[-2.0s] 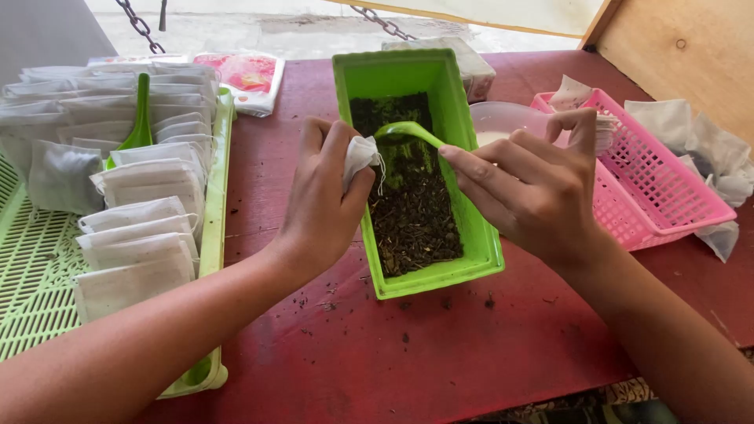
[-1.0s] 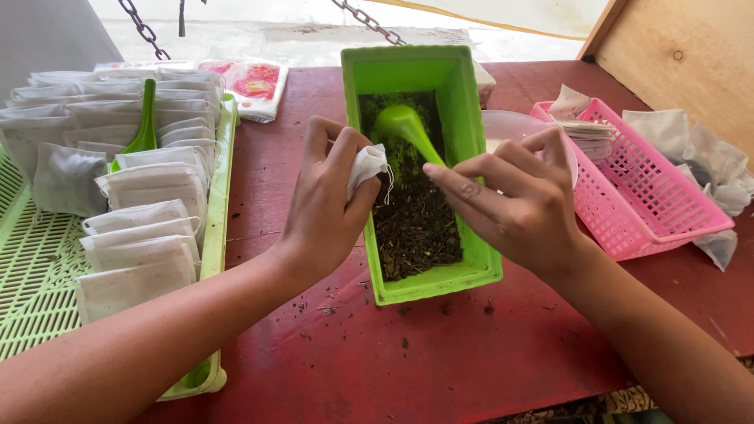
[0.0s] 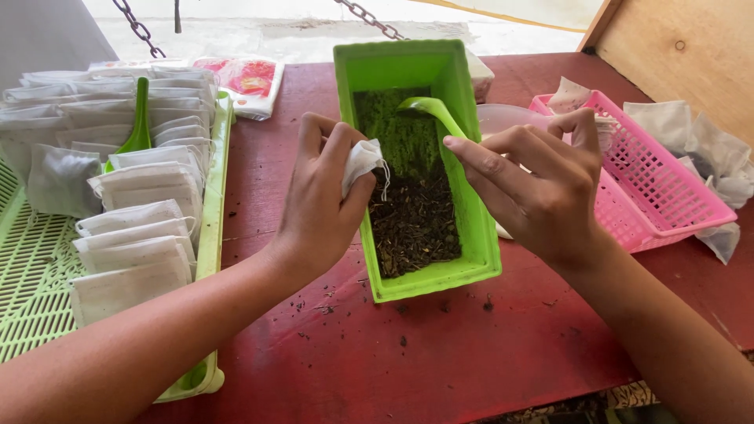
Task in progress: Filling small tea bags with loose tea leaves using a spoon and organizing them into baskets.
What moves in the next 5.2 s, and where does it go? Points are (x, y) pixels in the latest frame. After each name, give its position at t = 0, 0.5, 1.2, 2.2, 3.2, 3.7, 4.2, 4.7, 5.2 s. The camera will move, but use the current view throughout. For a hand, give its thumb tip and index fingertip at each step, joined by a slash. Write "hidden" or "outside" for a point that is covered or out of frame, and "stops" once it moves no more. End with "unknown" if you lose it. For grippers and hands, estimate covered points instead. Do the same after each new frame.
green plastic tub with a thin layer of tea: (415, 170) (405, 183) (409, 194) stops
white drawstring tea bag: (363, 163) (352, 159) (381, 153) (401, 151) (383, 138) (350, 144) (376, 142) (381, 156) (421, 167)
green plastic spoon: (437, 113) (421, 147) (466, 152) (466, 161) (465, 174) (456, 165) (425, 160) (423, 182) (411, 209)
left hand: (366, 173)/(362, 154) (358, 164)/(350, 162) (383, 166)/(381, 139) (403, 162)/(400, 130) (391, 145)/(394, 130) (355, 154)/(356, 130) (385, 154)/(382, 129) (389, 170)/(379, 150) (423, 159)/(430, 166)
right hand: (454, 143)/(448, 141) (431, 171)/(424, 165) (455, 156)/(450, 147) (449, 171)/(440, 164) (455, 171)/(448, 158) (449, 172)/(446, 165) (441, 169)/(432, 157) (436, 179)/(434, 181) (436, 184)/(440, 161)

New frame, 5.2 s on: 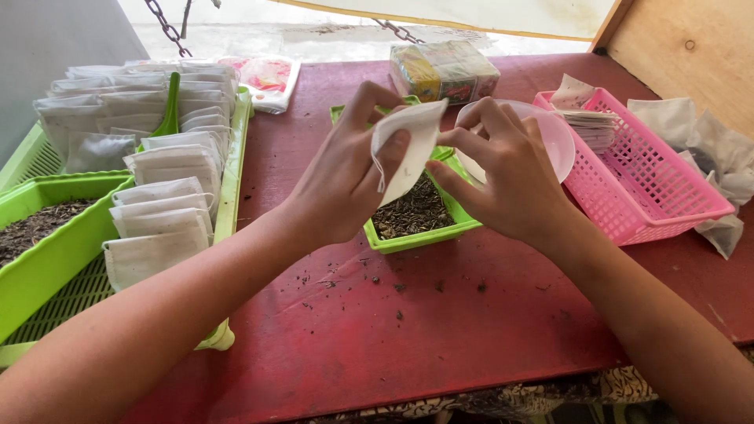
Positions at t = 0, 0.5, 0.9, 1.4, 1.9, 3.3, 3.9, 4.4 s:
green plastic tub full of tea leaves: (47, 238) (47, 238) (47, 238) outside outside (262, 261) (287, 253) (287, 210)
white drawstring tea bag: (408, 146) (430, 139) (419, 152) (413, 177) (407, 179) (418, 171) (404, 186) (410, 164)
left hand: (405, 134)/(419, 148) (395, 212)/(374, 119) (70, 245)/outside outside outside (384, 317)/(334, 352) (375, 306)/(354, 325) (304, 303)/(306, 249)
right hand: (429, 169)/(435, 148) (439, 164)/(435, 168) (440, 162)/(438, 157) (440, 175)/(434, 163) (437, 171)/(429, 167) (445, 159)/(441, 161) (429, 174)/(422, 173) (442, 146)/(440, 159)

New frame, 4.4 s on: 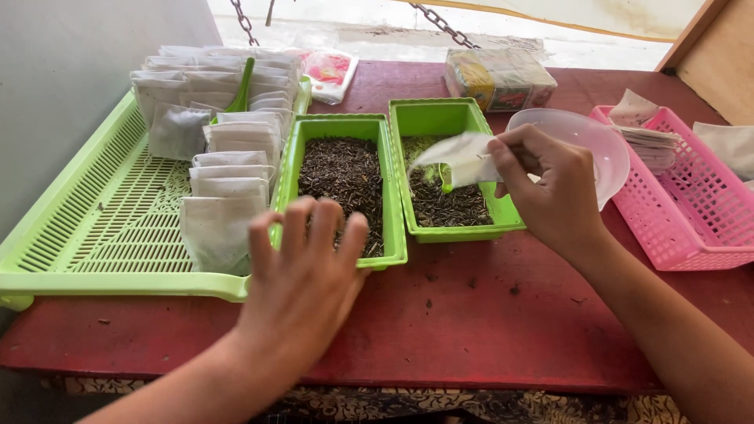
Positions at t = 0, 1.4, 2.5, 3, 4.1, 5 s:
green plastic tub full of tea leaves: (339, 188) (330, 154) stops
white drawstring tea bag: (459, 159) (407, 113) (465, 156) (459, 147) (455, 161) (406, 130)
left hand: (342, 277)/(352, 226) (401, 101)/(392, 118) (413, 183)/(461, 139) (461, 199)/(454, 91) (444, 193)/(467, 112) (405, 147)/(406, 115)
right hand: (494, 145)/(490, 157) (469, 169)/(471, 165) (473, 175)/(478, 151) (492, 156)/(489, 143) (479, 167)/(468, 164) (469, 172)/(445, 162)

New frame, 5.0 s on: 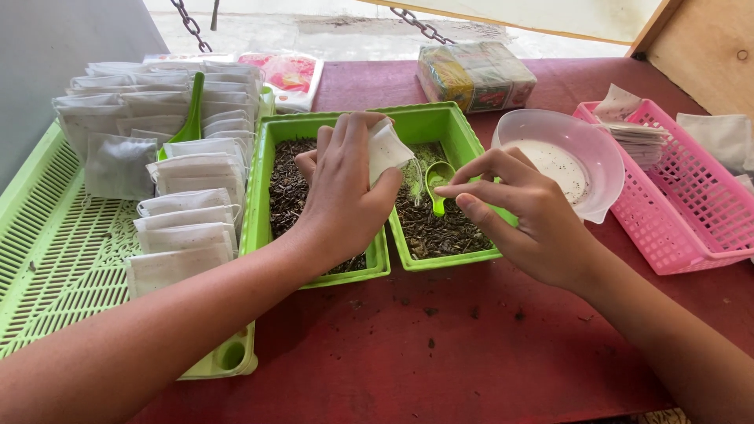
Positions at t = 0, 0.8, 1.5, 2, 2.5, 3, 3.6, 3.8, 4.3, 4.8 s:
white drawstring tea bag: (386, 153) (401, 166) (408, 172) (403, 168) stops
green plastic spoon: (439, 188) (443, 188) (456, 163) (440, 180) (453, 176) (456, 200) (446, 186) (450, 166) (460, 175) (466, 179)
left hand: (387, 172)/(385, 136) (422, 187)/(403, 143) (422, 200)/(409, 148) (418, 192)/(411, 140) (414, 187)/(406, 141) (417, 190)/(410, 141) stops
right hand: (464, 202)/(435, 190) (463, 198)/(465, 197) (486, 174)/(488, 179) (475, 193)/(464, 194) (506, 161)/(487, 168) (502, 167)/(492, 168) (479, 178)/(477, 175) (491, 162)/(490, 165) (476, 201)/(478, 190) (488, 183)/(488, 178)

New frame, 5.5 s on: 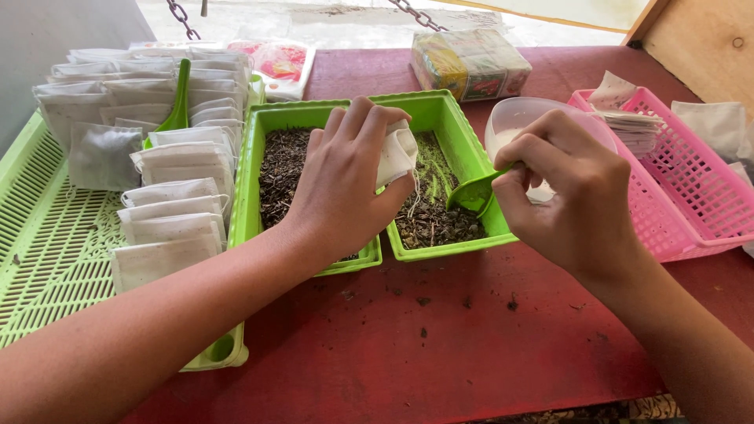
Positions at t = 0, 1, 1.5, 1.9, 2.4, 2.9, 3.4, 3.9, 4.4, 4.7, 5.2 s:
white drawstring tea bag: (396, 154) (397, 157) (396, 156) (395, 157) (395, 156) (393, 157) (409, 190) (407, 183) (397, 168) (412, 190) (388, 150)
green plastic spoon: (478, 190) (446, 196) (457, 207) (459, 211) (459, 210) (474, 181) (486, 170) (472, 161) (453, 164) (446, 179) (489, 98)
left hand: (408, 179)/(405, 125) (409, 182)/(404, 128) (411, 181)/(403, 128) (411, 182)/(404, 128) (410, 180)/(403, 127) (408, 180)/(402, 128) (424, 212)/(427, 160) (427, 211)/(425, 163) (419, 192)/(419, 154) (429, 213)/(443, 171) (415, 155)/(418, 142)
right hand: (516, 162)/(499, 173) (480, 166)/(460, 163) (486, 167)/(469, 173) (486, 169)/(473, 182) (487, 165)/(476, 179) (527, 132)/(508, 139) (546, 123)/(529, 126) (487, 159)/(507, 142) (468, 177)/(495, 176) (472, 199)/(476, 194) (519, 127)/(539, 139)

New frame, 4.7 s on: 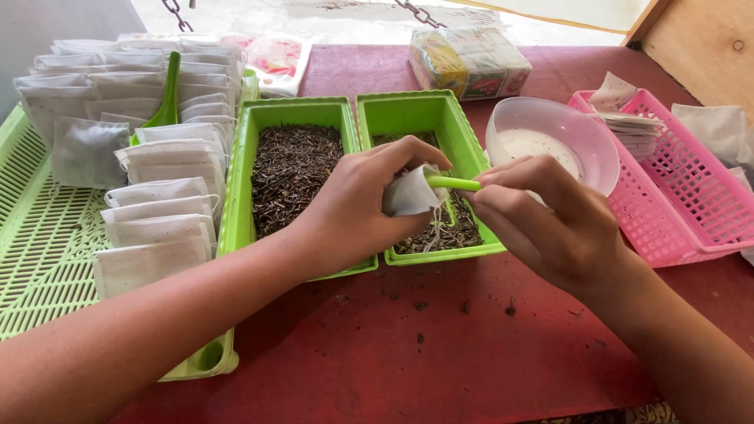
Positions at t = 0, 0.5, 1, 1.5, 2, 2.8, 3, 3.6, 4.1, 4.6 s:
white drawstring tea bag: (412, 192) (387, 150) (384, 137) (379, 136) (372, 146) (409, 147) (397, 129) (392, 128) (406, 129) (408, 167)
green plastic spoon: (448, 181) (493, 98) (441, 167) (429, 184) (442, 149) (458, 178) (427, 180) (449, 202) (495, 164) (522, 145)
left hand: (429, 216)/(445, 173) (416, 156)/(419, 142) (397, 124)/(427, 115) (387, 157)/(398, 129) (394, 131)/(392, 137) (416, 145)/(416, 132) (374, 121)/(386, 123) (417, 162)/(383, 105) (396, 160)/(405, 136) (403, 173)/(363, 187)
right hand: (474, 203)/(479, 197) (524, 128)/(545, 141) (473, 167)/(478, 174) (459, 181)/(461, 182) (476, 160)/(470, 152) (463, 186)/(459, 180) (471, 183)/(462, 178) (477, 164)/(466, 157) (541, 117)/(525, 110) (579, 88)/(562, 85)

